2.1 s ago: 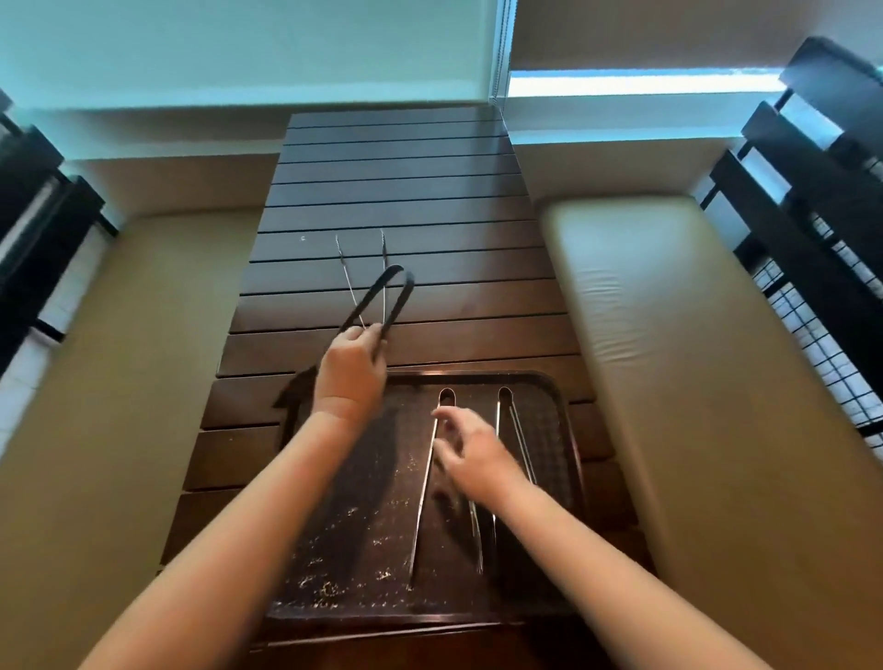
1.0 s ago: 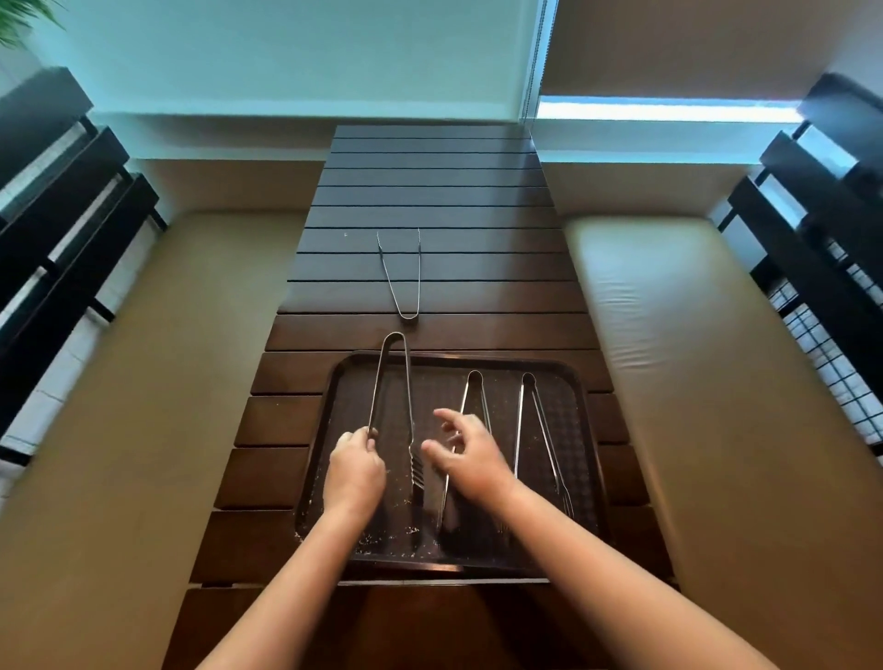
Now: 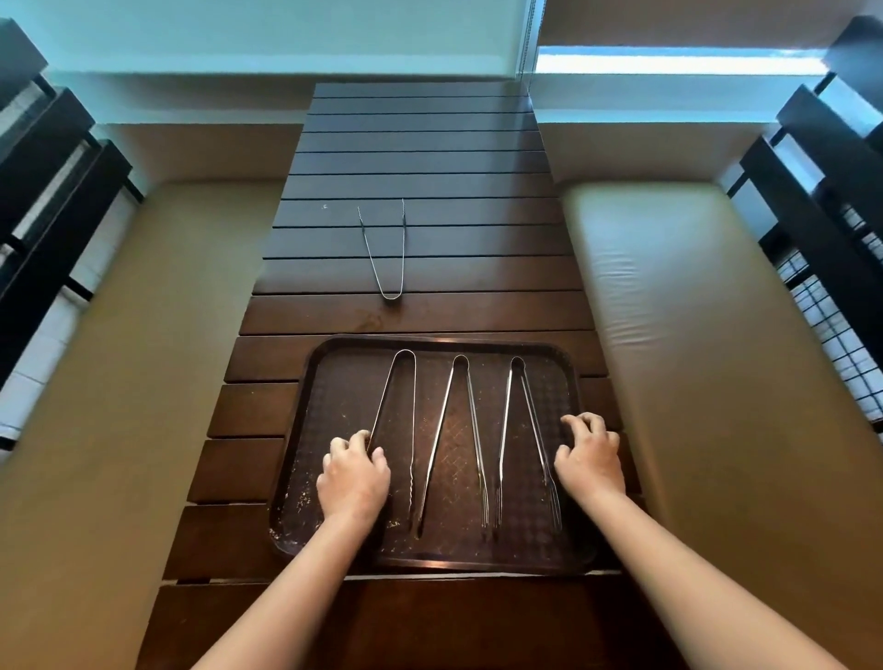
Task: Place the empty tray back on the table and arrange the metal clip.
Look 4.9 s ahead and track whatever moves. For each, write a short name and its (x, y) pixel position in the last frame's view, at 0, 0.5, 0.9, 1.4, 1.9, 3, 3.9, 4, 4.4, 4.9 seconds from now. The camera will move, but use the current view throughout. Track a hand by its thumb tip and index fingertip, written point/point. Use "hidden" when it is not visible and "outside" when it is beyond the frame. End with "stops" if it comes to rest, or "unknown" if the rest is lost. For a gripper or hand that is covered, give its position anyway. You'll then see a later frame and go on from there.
metal tongs with rounded bend: (386, 253) (386, 253) (386, 244) (383, 246) (417, 295) (367, 375) (330, 412) (333, 417) (337, 429) (331, 430)
left hand: (375, 445)/(362, 429) (400, 311)/(388, 296) (409, 284)/(366, 262) (393, 286)/(357, 276) (374, 337)/(377, 279) (324, 407)/(322, 383) (290, 438)/(293, 420) (293, 441)/(295, 424) (302, 459)/(300, 439) (483, 462)/(482, 435)
right hand: (569, 446)/(565, 418) (569, 405)/(584, 372) (574, 398)/(585, 366) (575, 395)/(585, 364) (461, 319)/(469, 276) (390, 402)/(390, 419) (557, 459)/(554, 430) (554, 453)/(551, 429) (544, 457)/(551, 435) (543, 465)/(550, 439)

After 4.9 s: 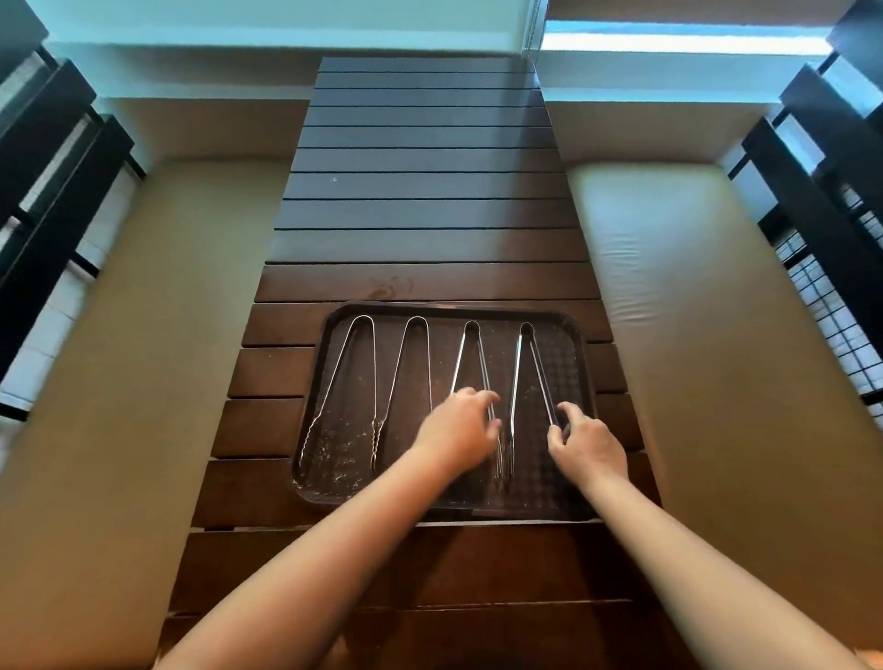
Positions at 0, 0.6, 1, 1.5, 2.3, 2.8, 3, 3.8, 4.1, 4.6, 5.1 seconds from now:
metal tongs with narrow bend: (533, 395) (556, 394) (564, 392) (568, 394) (577, 396) (573, 396) (577, 395) (579, 398) (577, 386) stops
left hand: (499, 414)/(497, 391) (537, 438)/(527, 402) (547, 433)/(536, 391) (555, 436)/(538, 394) (566, 438)/(549, 395) (559, 435)/(545, 392) (562, 435)/(546, 394) (564, 435)/(549, 395) (560, 411)/(538, 375) (484, 413)/(468, 377) (449, 411)/(452, 383)
right hand: (555, 422)/(561, 399) (579, 417)/(577, 417) (583, 412)/(581, 406) (588, 414)/(587, 407) (594, 417)/(594, 411) (584, 430)/(585, 413) (593, 428)/(591, 407) (595, 433)/(593, 413) (609, 422)/(602, 413) (579, 404)/(579, 388) (496, 445)/(487, 421)

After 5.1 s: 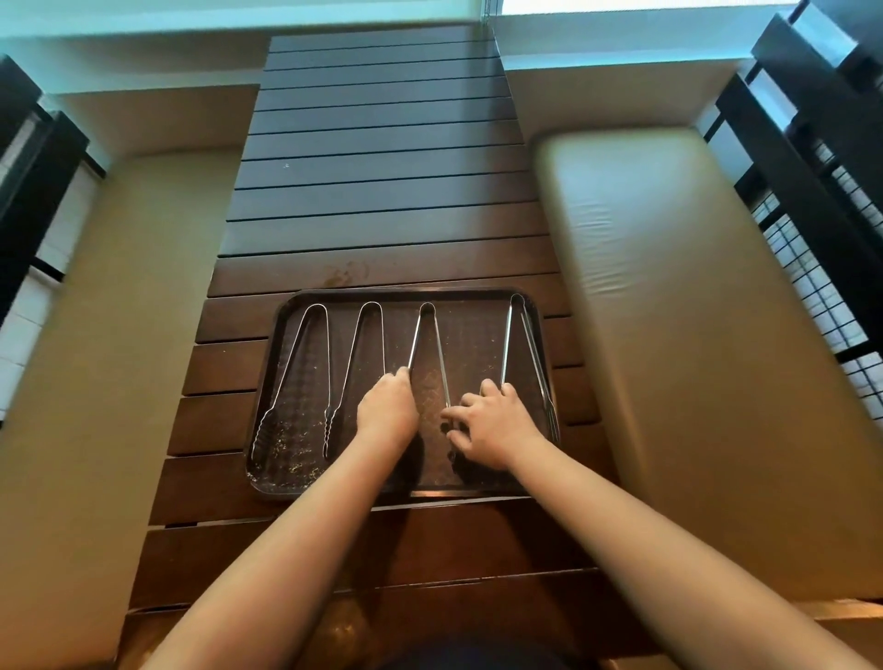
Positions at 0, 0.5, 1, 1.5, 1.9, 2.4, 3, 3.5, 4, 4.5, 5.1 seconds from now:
metal tongs with narrow bend: (426, 376) (449, 369) (452, 366) stops
metal tongs with rounded bend: (363, 374) (363, 374) (363, 374) (363, 374) (363, 374) (343, 378) (351, 366) (364, 363) stops
left hand: (400, 395)/(404, 367) (427, 387)/(430, 367) (435, 383)/(433, 357) (434, 383)/(433, 354) (386, 376)/(377, 352) (356, 398)/(345, 371) (349, 391)/(353, 367) (355, 387)/(363, 349) (358, 388)/(364, 347) (349, 366)/(341, 349) (276, 395)/(275, 374)
right hand: (445, 426)/(439, 403) (470, 415)/(463, 402) (472, 408)/(467, 395) (473, 408)/(465, 392) (526, 366)/(507, 351) (391, 399)/(381, 382) (385, 410)/(387, 399) (396, 405)/(401, 394) (394, 410)/(399, 391) (416, 378)/(405, 365) (352, 395)/(363, 361)

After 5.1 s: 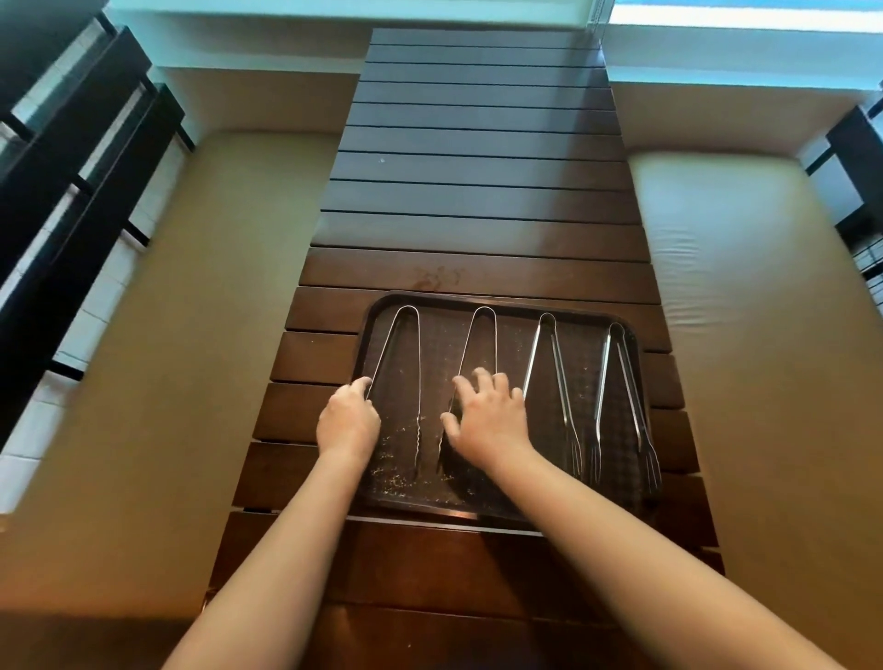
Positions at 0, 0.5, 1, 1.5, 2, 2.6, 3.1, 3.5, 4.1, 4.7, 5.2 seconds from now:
dark brown plastic tray: (501, 410) (501, 410) (501, 410) (501, 410) (501, 410) (501, 410) (501, 410) (501, 410) (497, 414) (500, 363) (496, 334)
metal tongs with rounded bend: (476, 370) (469, 386) stops
left hand: (366, 396)/(364, 373) (371, 385)/(369, 364) (372, 385)/(370, 364) (370, 386)/(368, 363) (370, 386)/(368, 363) (372, 386)/(368, 362) (341, 393)/(343, 377) (336, 413)/(338, 392) (342, 414)/(339, 399) (354, 365)/(349, 356) (355, 336)/(351, 330)
right hand: (446, 409)/(456, 374) (492, 401)/(496, 363) (490, 400)/(490, 361) (490, 398)/(491, 356) (487, 400)/(491, 356) (484, 399)/(490, 355) (560, 365)/(567, 344) (669, 437)/(668, 431) (643, 457)/(649, 459) (641, 393)/(643, 389) (635, 362)/(633, 360)

